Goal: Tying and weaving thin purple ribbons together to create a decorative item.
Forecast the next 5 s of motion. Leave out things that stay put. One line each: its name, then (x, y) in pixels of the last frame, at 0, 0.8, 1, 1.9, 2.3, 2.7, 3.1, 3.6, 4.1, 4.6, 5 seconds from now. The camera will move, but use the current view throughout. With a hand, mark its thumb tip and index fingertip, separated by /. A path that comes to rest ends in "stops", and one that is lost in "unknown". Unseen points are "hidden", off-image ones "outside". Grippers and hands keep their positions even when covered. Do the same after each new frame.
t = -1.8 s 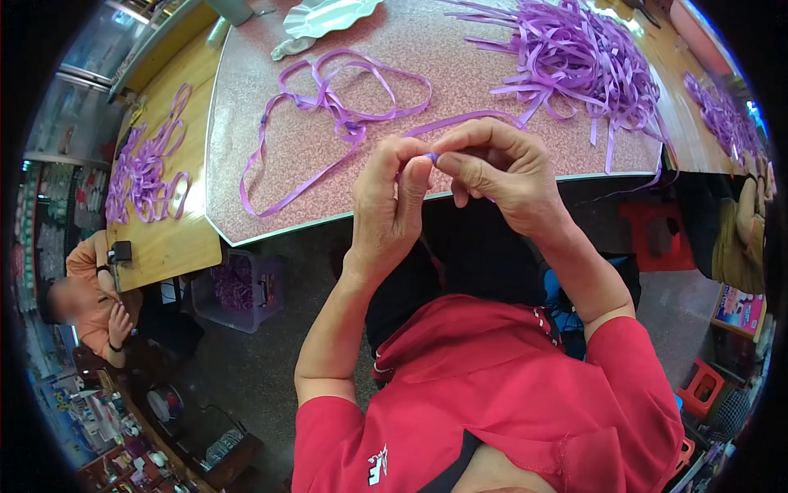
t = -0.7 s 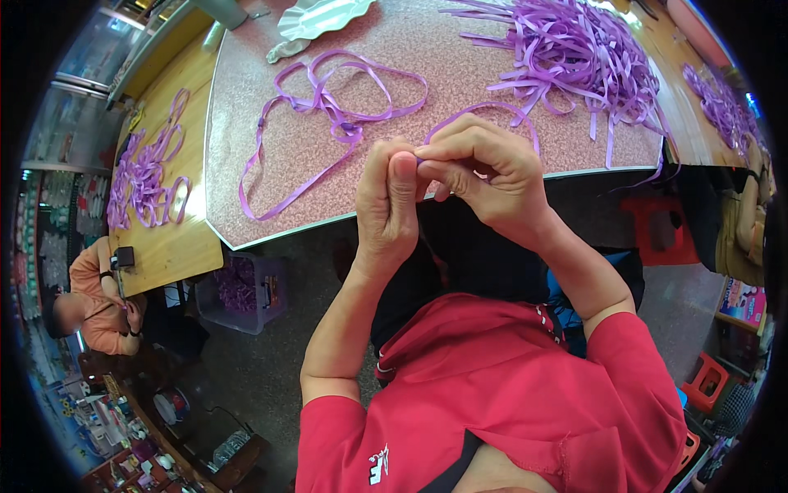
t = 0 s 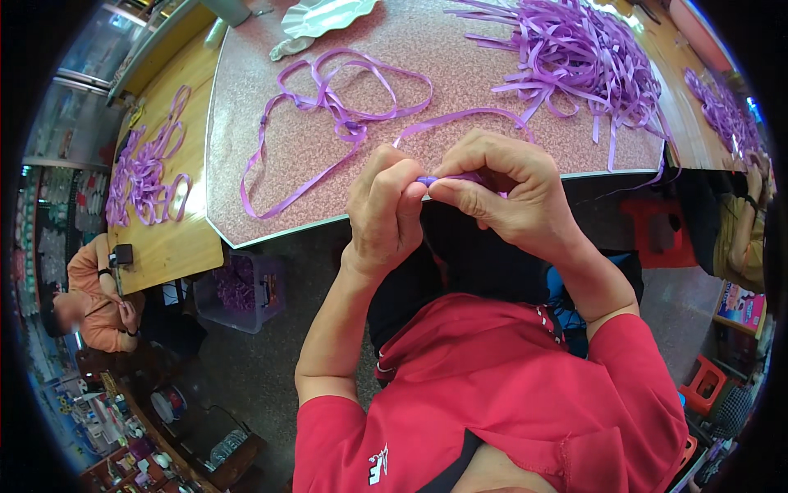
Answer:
purple ribbon with small bead: (465, 113) (441, 124) (452, 111) (456, 110) (455, 110) (452, 113) (355, 149) (301, 173) stops
purple ribbon with small bead: hidden hidden hidden hidden hidden hidden hidden hidden (660, 114) (663, 137) (685, 104)
left hand: (427, 177)/(422, 167) (426, 185)/(418, 187) (412, 170)/(423, 178) (426, 191)/(427, 186) (421, 171)/(435, 178) (431, 178)/(430, 175) (284, 136)/(274, 129) (372, 144)/(365, 112) (391, 152)/(390, 123) stops
right hand: (442, 196)/(442, 179) (434, 197)/(441, 182) (431, 184)/(434, 165) (443, 199)/(444, 181) (441, 184)/(430, 163) (451, 183)/(439, 162) (503, 122)/(499, 106) (613, 40)/(615, 33) (663, 109)/(673, 117) (669, 132)/(671, 136) (686, 94)/(679, 96)

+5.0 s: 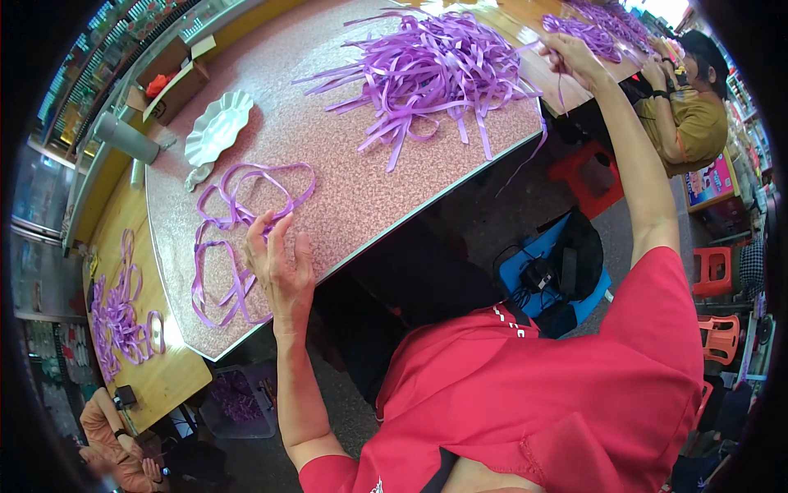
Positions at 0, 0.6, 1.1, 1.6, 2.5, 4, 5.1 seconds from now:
purple ribbon with small bead: (548, 52) (326, 100) (304, 153) (278, 173) (296, 136) (294, 133) (291, 160)
left hand: (301, 237)/(288, 218) (321, 117)/(323, 96) (273, 201)/(278, 205) (267, 175)/(276, 183) (270, 148)/(273, 150) (283, 163)/(270, 136) (277, 176)/(275, 173)
right hand: (543, 43)/(540, 48) (322, 42)/(294, 49) (338, 109)/(325, 104) (276, 183)/(267, 177) (284, 144)/(278, 139) (284, 138)/(284, 138) (283, 170)/(281, 164)

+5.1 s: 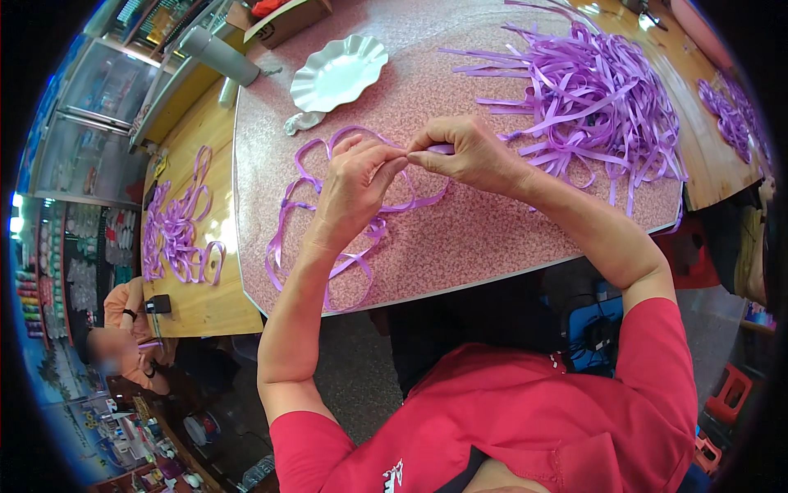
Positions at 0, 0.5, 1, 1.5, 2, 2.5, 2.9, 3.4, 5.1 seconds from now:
purple ribbon with small bead: (425, 150) (423, 157) (425, 151) (409, 152) (417, 162) (396, 175) (400, 198) (382, 211) (411, 234)
left hand: (404, 163)/(401, 157) (399, 168)/(393, 168) (390, 143)/(396, 170) (402, 160)/(403, 146) (390, 156)/(389, 178) (382, 180)/(387, 183) (388, 209)/(386, 203) (373, 238)/(371, 228) (401, 243)/(400, 226)
right hand: (414, 159)/(411, 149) (414, 168)/(407, 158) (412, 159)/(406, 148) (410, 149)/(404, 148) (404, 173)/(401, 165) (407, 171)/(404, 165) (414, 197)/(411, 188) (404, 189)/(401, 202) (425, 243)/(416, 235)

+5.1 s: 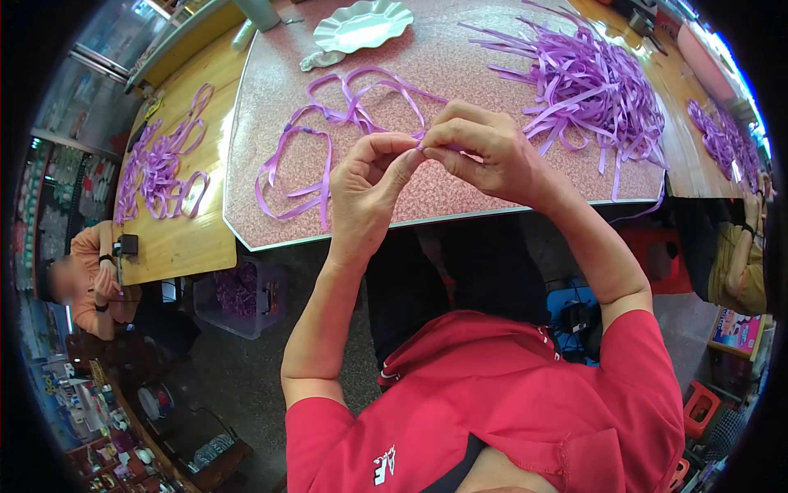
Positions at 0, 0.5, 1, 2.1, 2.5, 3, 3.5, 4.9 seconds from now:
purple ribbon with small bead: (425, 147) (421, 149) (433, 145) (427, 135) (426, 130) (429, 129) (427, 134) (437, 144)
left hand: (414, 156)/(413, 142) (416, 155)/(408, 146) (422, 154)/(413, 139) (415, 144)/(403, 131) (421, 143)/(412, 130) (427, 142)/(420, 133) (420, 142)/(420, 137) (429, 153)/(421, 141)
right hand: (438, 156)/(433, 143) (431, 151)/(430, 143) (442, 131)/(446, 147) (440, 127)/(428, 135) (438, 130)/(427, 130) (440, 129)/(431, 132) (437, 136)/(433, 136) (444, 135)/(445, 148)

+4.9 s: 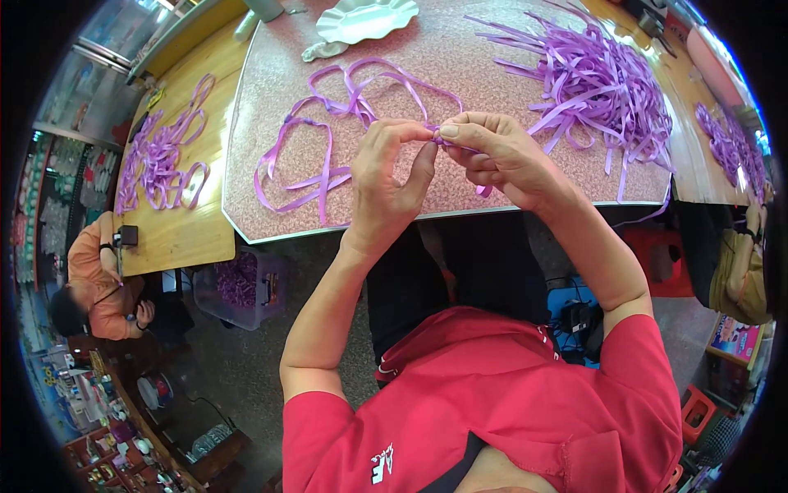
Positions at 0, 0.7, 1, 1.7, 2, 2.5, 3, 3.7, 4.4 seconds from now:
purple ribbon with small bead: (440, 138) (440, 142) (442, 144) (452, 151) (454, 152) (457, 157) (459, 159) (454, 176) (451, 185)
left hand: (431, 148)/(424, 135) (434, 152)/(427, 150) (433, 151)/(426, 151) (443, 157)/(441, 150) (447, 156)/(446, 152) (451, 169)/(443, 153) (446, 164)/(441, 158) (446, 181)/(439, 175) (435, 208)/(434, 194)
right hand: (448, 129)/(448, 143) (449, 149)/(446, 143) (451, 147)/(446, 138) (458, 158)/(453, 147) (462, 159)/(458, 147) (473, 155)/(473, 151) (473, 157)/(475, 155) (467, 176)/(472, 172) (474, 190)/(481, 186)

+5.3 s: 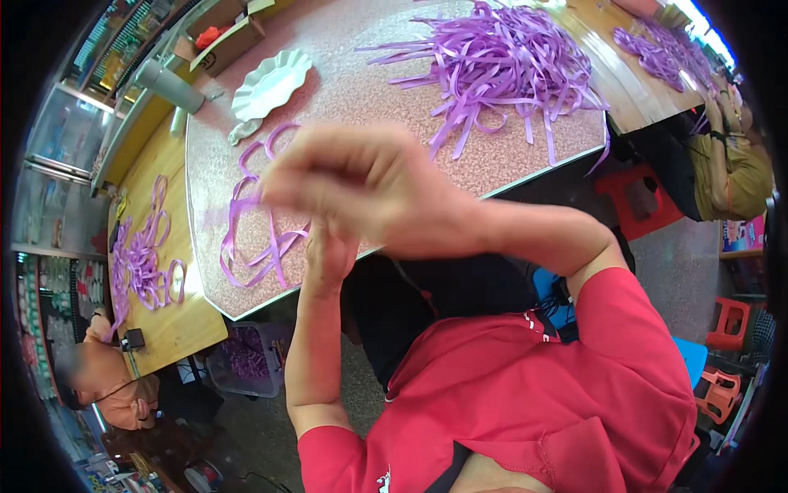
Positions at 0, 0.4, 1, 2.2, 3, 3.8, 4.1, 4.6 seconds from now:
purple ribbon with small bead: (240, 207) (373, 164) (363, 178) (356, 181) (381, 180) (371, 187) stops
left hand: (326, 189)/(373, 185) (326, 212)/(333, 204) (339, 197)/(344, 197) (313, 188)/(330, 192) (354, 184)/(372, 203) (356, 193)/(369, 199) (360, 185)/(378, 195) (366, 212)/(361, 204)
right hand: (282, 199)/(268, 189) outside (371, 148)/(354, 129) (354, 193)/(350, 185) (373, 191)/(362, 183) (382, 188)/(369, 181) (388, 186)/(377, 179) (383, 188)/(374, 178)

